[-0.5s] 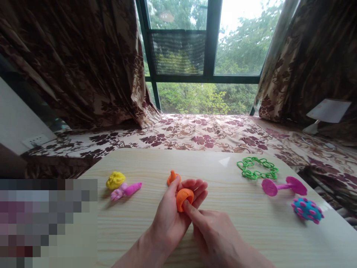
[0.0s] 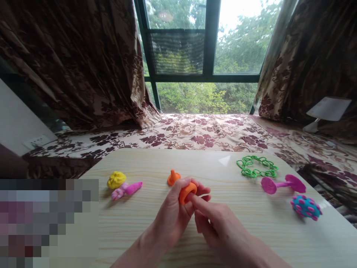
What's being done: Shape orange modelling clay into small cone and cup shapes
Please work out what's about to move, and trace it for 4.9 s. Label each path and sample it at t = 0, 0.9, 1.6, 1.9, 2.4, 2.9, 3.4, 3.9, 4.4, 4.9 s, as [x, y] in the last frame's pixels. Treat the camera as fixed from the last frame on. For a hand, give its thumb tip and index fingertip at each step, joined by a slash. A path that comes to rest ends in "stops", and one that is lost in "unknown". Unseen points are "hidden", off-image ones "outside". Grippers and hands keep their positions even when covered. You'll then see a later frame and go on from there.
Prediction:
orange clay cup: [187, 193] [164, 189] [157, 198] stops
orange clay cone: [173, 177] [173, 177] [181, 173] [204, 186] [203, 193] [203, 194] [204, 192] [206, 192] [206, 190] [204, 189]
left hand: [191, 182]/[197, 181] [172, 188]/[170, 178] [167, 179]/[167, 161] [198, 187]/[202, 173] [196, 187]/[203, 179] [198, 189]/[204, 182] [203, 194]/[202, 183] [206, 200]/[206, 184] [205, 197]/[203, 180] [205, 196]/[202, 182]
right hand: [200, 218]/[188, 214] [203, 216]/[190, 206] [182, 175]/[180, 171] [208, 192]/[203, 181] [211, 199]/[202, 193] [210, 199]/[201, 195] [210, 195]/[204, 193] [211, 196]/[204, 195] [213, 193]/[206, 190] [212, 193]/[205, 189]

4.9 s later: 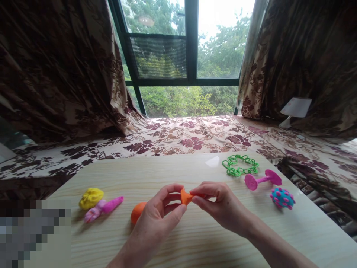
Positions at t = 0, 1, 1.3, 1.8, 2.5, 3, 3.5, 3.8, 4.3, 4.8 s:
orange clay cone: [186, 197] [188, 203] [189, 204] [187, 203] [188, 209] [188, 205] [188, 205] [186, 205] [188, 205] [189, 207]
left hand: [188, 205]/[185, 190] [180, 196]/[193, 193] [184, 199]/[194, 193] [180, 196]/[191, 202] [178, 200]/[189, 218] [184, 199]/[197, 202] [183, 197]/[193, 208] [179, 197]/[189, 209] [184, 199]/[194, 196] [185, 199]/[198, 207]
right hand: [196, 200]/[189, 197] [196, 208]/[188, 202] [195, 209]/[187, 201] [198, 206]/[190, 199] [197, 218]/[187, 206] [197, 210]/[189, 204] [198, 210]/[189, 204] [200, 206]/[192, 202] [199, 209]/[190, 204] [197, 213]/[190, 208]

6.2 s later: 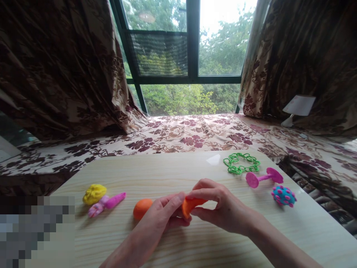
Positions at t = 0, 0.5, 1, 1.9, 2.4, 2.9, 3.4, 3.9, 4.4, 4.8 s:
orange clay cone: [190, 205] [189, 205] [188, 202] [190, 205] [192, 199] [191, 197] [192, 197] [193, 202] stops
left hand: [185, 195]/[196, 202] [185, 195]/[194, 207] [181, 194]/[191, 205] [188, 201]/[193, 194] [192, 206]/[192, 191] [190, 204]/[189, 189] [190, 206]/[190, 190] [193, 208]/[193, 192] [189, 203]/[193, 189] [187, 198]/[196, 199]
right hand: [196, 214]/[188, 205] [196, 211]/[189, 204] [199, 207]/[192, 199] [199, 207]/[193, 202] [201, 203]/[196, 201] [203, 198]/[197, 195] [203, 204]/[195, 190] [199, 208]/[193, 201] [200, 208]/[192, 197] [200, 209]/[192, 201]

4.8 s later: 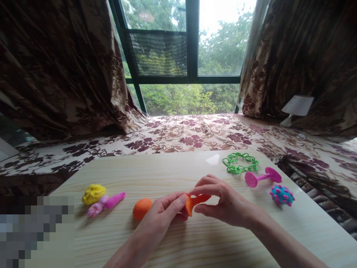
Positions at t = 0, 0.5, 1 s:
left hand: [186, 197]/[195, 198] [184, 195]/[194, 192] [182, 193]/[192, 192]
right hand: [199, 209]/[191, 200] [199, 207]/[192, 196] [200, 202]/[194, 194]

